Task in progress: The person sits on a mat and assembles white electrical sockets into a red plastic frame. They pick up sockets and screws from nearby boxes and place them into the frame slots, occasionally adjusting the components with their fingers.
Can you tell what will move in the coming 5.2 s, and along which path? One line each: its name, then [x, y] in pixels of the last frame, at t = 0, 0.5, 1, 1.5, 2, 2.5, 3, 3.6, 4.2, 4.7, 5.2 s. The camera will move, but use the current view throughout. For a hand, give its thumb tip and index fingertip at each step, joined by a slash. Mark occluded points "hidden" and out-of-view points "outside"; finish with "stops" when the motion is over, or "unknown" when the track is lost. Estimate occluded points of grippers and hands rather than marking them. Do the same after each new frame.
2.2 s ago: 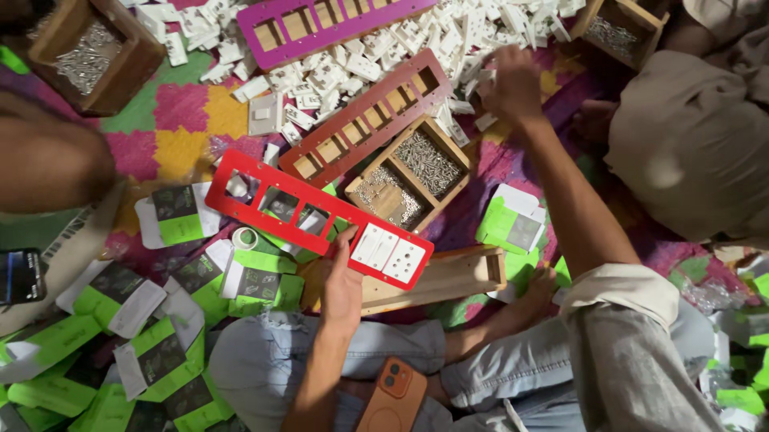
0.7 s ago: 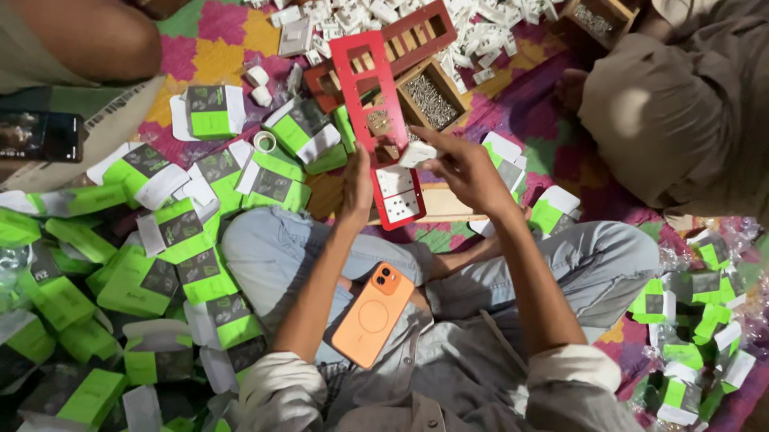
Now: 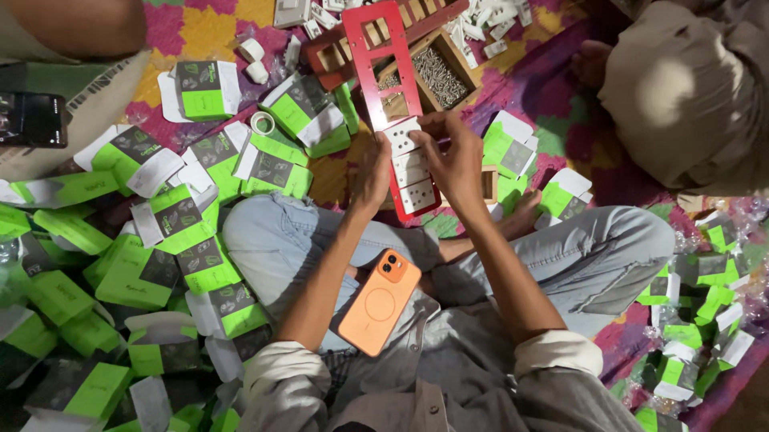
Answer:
red plastic frame: [390, 110] [378, 109] [378, 113] [381, 113] [386, 113] [391, 113] [396, 108] [399, 122] [415, 136] [452, 194] [459, 231]
white electrical socket: [402, 136] [390, 137] [390, 140] [394, 142] [397, 144] [400, 144] [403, 144] [405, 152] [417, 155] [462, 203] [473, 236]
small metal screw: hidden hidden hidden hidden hidden [446, 108] [418, 148] hidden hidden hidden hidden
left hand: [383, 134]/[391, 131] [396, 141]/[391, 125] [396, 144]/[394, 128] [400, 143]/[396, 127] [403, 147]/[399, 131] [406, 148]/[402, 133] [409, 147]/[402, 128] [410, 153]/[408, 135] [417, 170]/[394, 126] [456, 245]/[480, 188] [453, 266]/[488, 219]
right hand: [414, 133]/[426, 122] [450, 97]/[450, 89] [446, 89]/[446, 87] [452, 99]/[449, 92] [456, 92]/[445, 82] [455, 103]/[457, 102] [425, 143]/[428, 139] [416, 150]/[426, 137] [433, 156]/[429, 152] [482, 188]/[469, 186] [491, 214]/[478, 214]

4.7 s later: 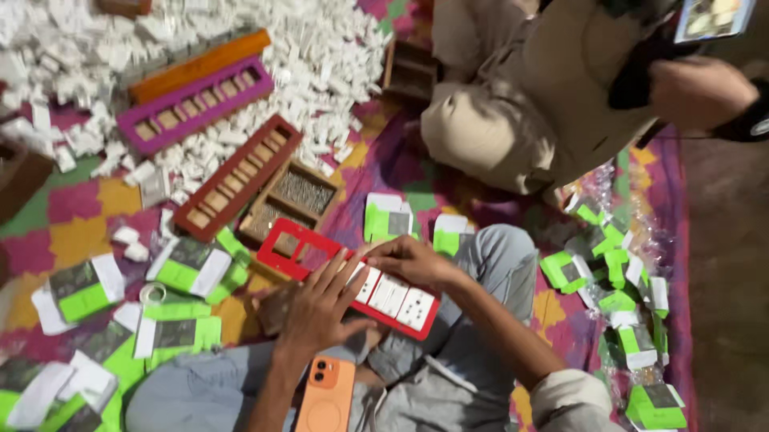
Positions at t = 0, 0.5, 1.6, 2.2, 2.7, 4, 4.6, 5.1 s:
red plastic frame: [348, 278] [366, 308] [268, 249] [251, 249] [223, 252] [237, 247] [241, 247] [308, 254]
white electrical socket: [361, 282] [380, 307] [269, 242] [252, 244] [228, 250] [236, 245] [239, 243] [308, 251]
left hand: [372, 321]/[364, 264] [378, 342]/[382, 286] [245, 260]/[286, 237] [224, 260]/[263, 232] [200, 264]/[234, 240] [206, 257]/[236, 232] [208, 255]/[239, 231] [284, 252]/[297, 235]
right hand: [371, 262]/[363, 265] [386, 281]/[379, 286] [364, 271]/[360, 262] [312, 200]/[306, 194] [294, 236]/[299, 235] [292, 235]/[296, 233] [285, 238]/[287, 225] [336, 254]/[333, 251]

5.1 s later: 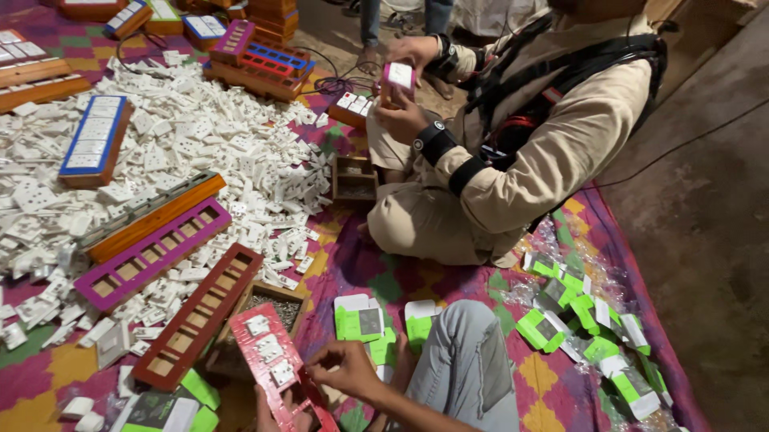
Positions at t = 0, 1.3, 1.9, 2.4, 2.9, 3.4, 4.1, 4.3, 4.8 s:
left hand: [257, 381]/[270, 358] [266, 384]/[304, 367] [261, 390]/[291, 372] [265, 387]/[300, 371] [266, 383]/[302, 365] [263, 388]/[293, 372] [255, 390]/[287, 370] [256, 389]/[290, 369] [258, 390]/[294, 372]
right hand: [311, 369]/[308, 367] [307, 373]/[305, 366] [303, 381]/[298, 364] [306, 372]/[304, 362] [306, 374]/[306, 364] [304, 378]/[302, 364] [304, 383]/[301, 365] stops

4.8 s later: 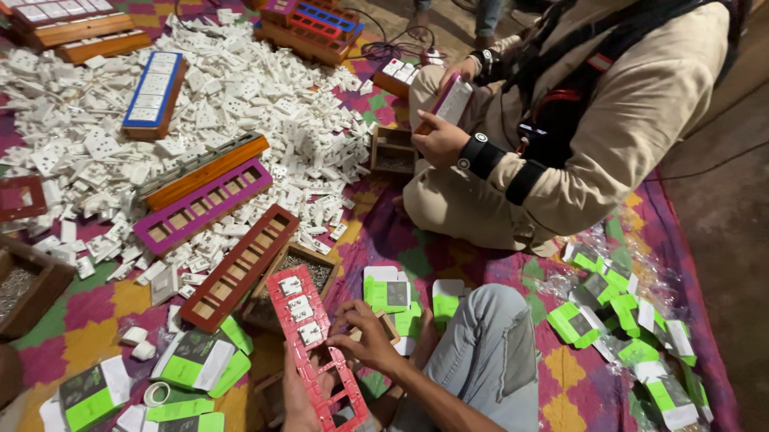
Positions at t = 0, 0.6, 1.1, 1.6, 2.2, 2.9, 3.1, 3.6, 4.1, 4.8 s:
red plastic frame: [315, 346] [311, 343] [320, 326] [300, 349] [299, 358] [305, 349] [307, 352] stops
white electrical socket: [310, 334] [308, 333] [315, 317] [297, 343] [293, 347] [299, 342] [301, 342] stops
left hand: [287, 343]/[321, 332] [285, 341]/[312, 327] [313, 338]/[291, 328] [298, 339]/[285, 327] [292, 342]/[281, 329] [296, 339]/[285, 327] [299, 338]/[290, 327] [301, 338]/[292, 326] [300, 337]/[291, 325] [307, 335]/[295, 323]
right hand: [328, 344]/[329, 329] [325, 349]/[326, 326] [340, 348]/[338, 313] [325, 354]/[316, 331] [308, 280]/[310, 279] [316, 279]/[311, 274] [318, 280]/[316, 276] [312, 282]/[311, 277] [303, 283]/[302, 278] [336, 300]/[334, 299]

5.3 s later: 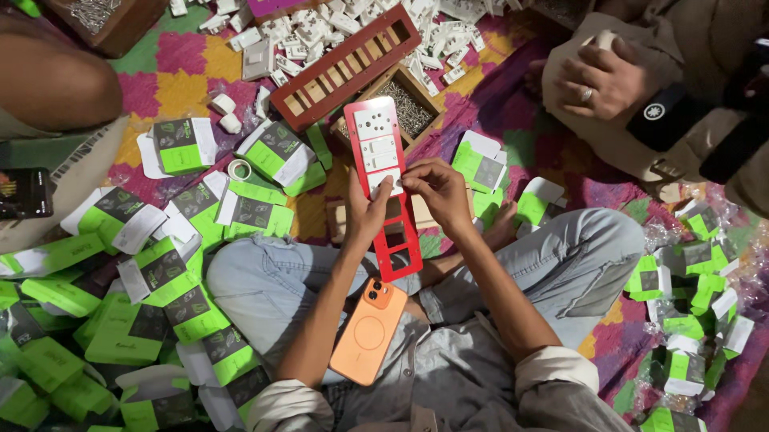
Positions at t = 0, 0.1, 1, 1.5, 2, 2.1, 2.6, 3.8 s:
red plastic frame: [383, 190] [383, 190] [391, 190] [440, 213] [458, 233] [459, 234] [464, 238] [283, 120]
white electrical socket: [384, 184] [384, 183] [390, 182] [433, 204] [442, 224] [444, 227] [447, 232] [304, 143]
left hand: [390, 178]/[378, 162] [390, 178]/[379, 163] [394, 184]/[367, 156] [436, 239]/[441, 190] [439, 257]/[449, 209] [440, 259]/[447, 208] [444, 263]/[455, 217] [278, 155]/[310, 132]
right hand: [407, 180]/[406, 179] [406, 180]/[405, 180] [406, 178]/[402, 185] [450, 191]/[453, 205] [458, 217]/[468, 204] [458, 219]/[467, 205] [461, 218]/[464, 207] [382, 283]/[371, 262]

